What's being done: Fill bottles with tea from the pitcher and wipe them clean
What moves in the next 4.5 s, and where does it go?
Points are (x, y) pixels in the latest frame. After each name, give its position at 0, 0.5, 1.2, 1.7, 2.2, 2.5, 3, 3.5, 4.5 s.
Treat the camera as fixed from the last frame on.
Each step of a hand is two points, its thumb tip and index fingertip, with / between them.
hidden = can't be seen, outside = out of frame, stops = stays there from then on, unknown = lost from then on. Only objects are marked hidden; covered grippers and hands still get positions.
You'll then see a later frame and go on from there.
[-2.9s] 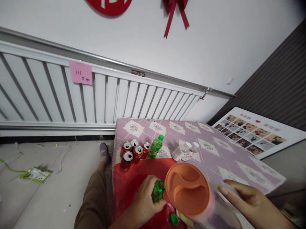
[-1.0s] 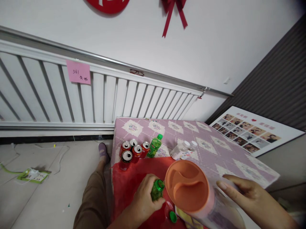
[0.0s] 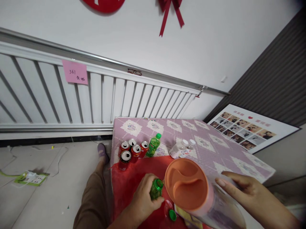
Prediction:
right hand: (213, 177)/(222, 194) (213, 177)/(227, 195) stops

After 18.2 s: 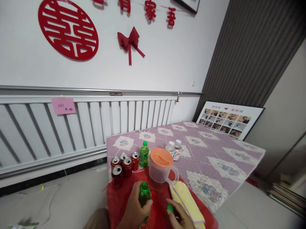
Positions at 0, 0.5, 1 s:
green bottle cap: (170, 209) (151, 180) (145, 185)
right hand: (167, 207)/(164, 199) (149, 181)/(151, 178) (144, 189)/(145, 187)

